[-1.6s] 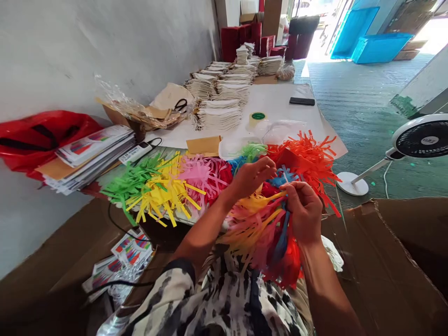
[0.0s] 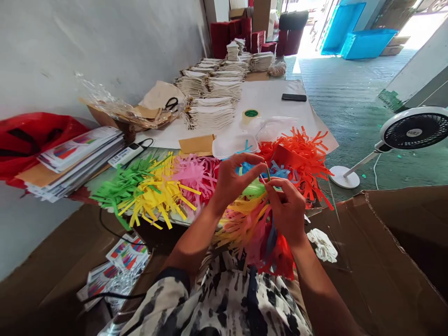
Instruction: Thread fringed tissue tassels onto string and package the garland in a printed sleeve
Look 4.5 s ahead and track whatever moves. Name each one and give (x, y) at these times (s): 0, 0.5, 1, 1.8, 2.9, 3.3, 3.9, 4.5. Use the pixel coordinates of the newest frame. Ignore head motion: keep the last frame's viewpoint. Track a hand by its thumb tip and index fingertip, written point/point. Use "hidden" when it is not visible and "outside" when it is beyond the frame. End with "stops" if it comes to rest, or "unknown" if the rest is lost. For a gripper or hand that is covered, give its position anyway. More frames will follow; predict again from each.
multicolored tassel garland: (260, 231) (260, 230) (259, 232) (260, 233) (260, 232) (260, 230) (267, 238) (278, 299)
white string: hidden hidden hidden hidden hidden hidden (279, 182) (294, 236)
left hand: (257, 165)/(259, 163) (268, 172)/(263, 172) (261, 173)/(262, 172) (267, 177)/(262, 178) (269, 178)/(264, 176) (272, 180)/(270, 178) (284, 190)/(283, 180) (289, 275)/(269, 254)
right hand: (267, 186)/(265, 187) (266, 188)/(264, 190) (265, 188)/(260, 190) (264, 188)/(260, 189) (270, 183)/(270, 186) (269, 185)/(270, 187) (274, 188)/(275, 189) (303, 226)/(297, 222)

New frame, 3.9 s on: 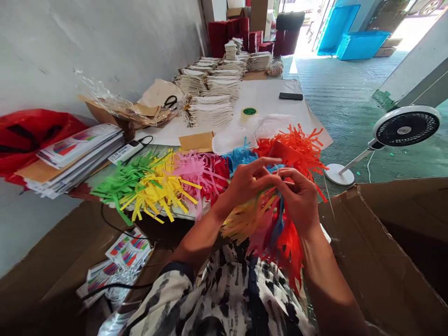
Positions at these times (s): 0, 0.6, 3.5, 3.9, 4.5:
multicolored tassel garland: (266, 224) (276, 273) hidden (181, 162) (219, 307)
white string: (277, 173) (290, 214) hidden (276, 207) (304, 255)
left hand: (282, 180)/(280, 171) (286, 252)/(268, 236) unknown
right hand: (272, 178)/(274, 179) (298, 204)/(293, 202) unknown

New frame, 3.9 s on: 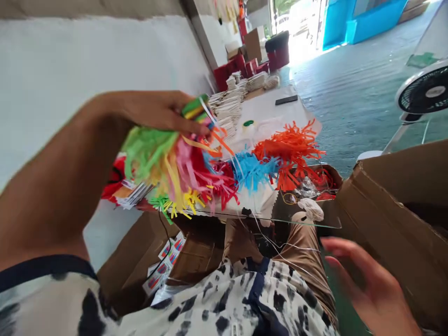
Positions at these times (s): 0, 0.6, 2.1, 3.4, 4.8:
multicolored tassel garland: (175, 154) (198, 223) (233, 259) hidden (225, 187)
white string: (242, 177) (250, 199) (271, 221) (241, 188) (233, 203)
left hand: (198, 130)/(192, 132) (232, 211)/(233, 203) (241, 280)/(268, 277) unknown
right hand: (328, 263)/(323, 245) (256, 204)/(250, 194) (243, 221)/(251, 225) (247, 196)/(248, 197) (238, 208)/(244, 217)

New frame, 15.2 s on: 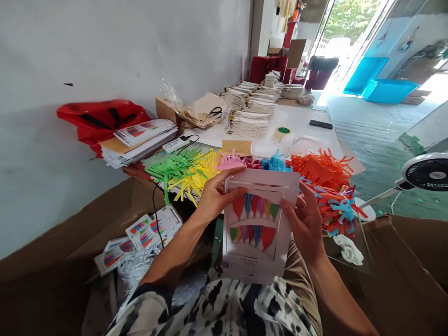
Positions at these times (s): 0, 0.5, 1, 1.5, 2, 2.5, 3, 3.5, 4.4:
printed packaging sleeve: (256, 224) (276, 231) (314, 238) (316, 235) (317, 248) (335, 287) (307, 265) (293, 267) (306, 276)
left hand: (248, 192)/(244, 170) (269, 203)/(266, 179) (311, 206)/(313, 187) (322, 202)/(322, 193) (323, 226)/(326, 226) outside (314, 250)/(316, 246) (311, 220)/(320, 214) (329, 243)/(323, 239)
right hand: (283, 202)/(291, 183) (304, 206)/(311, 188) (353, 232)/(375, 216) (375, 241)/(400, 232) (369, 259)/(373, 252) outside (340, 268)/(343, 260) (337, 233)/(338, 227) (343, 254)/(339, 253)

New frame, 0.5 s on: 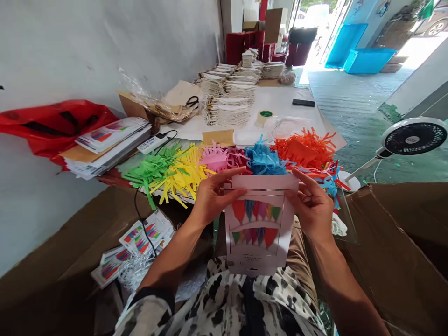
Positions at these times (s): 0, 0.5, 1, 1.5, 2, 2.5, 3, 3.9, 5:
printed packaging sleeve: (258, 222) (295, 224) (296, 221) (297, 234) (316, 270) (291, 251) (278, 254) (287, 264) (307, 189)
left hand: (249, 194)/(244, 170) (291, 191)/(291, 171) (301, 186)/(300, 176) (302, 210)/(306, 210) outside (298, 233)/(300, 229) (293, 204)/(302, 197) (310, 226)/(305, 222) (252, 207)/(258, 195)
right hand: (286, 191)/(292, 172) (334, 210)/(353, 191) (353, 216)/(376, 204) (349, 234)/(352, 226) (398, 316)/(399, 322) (324, 246)/(327, 237) (320, 213)/(321, 207) (325, 233)/(322, 232) (387, 207)/(386, 206)

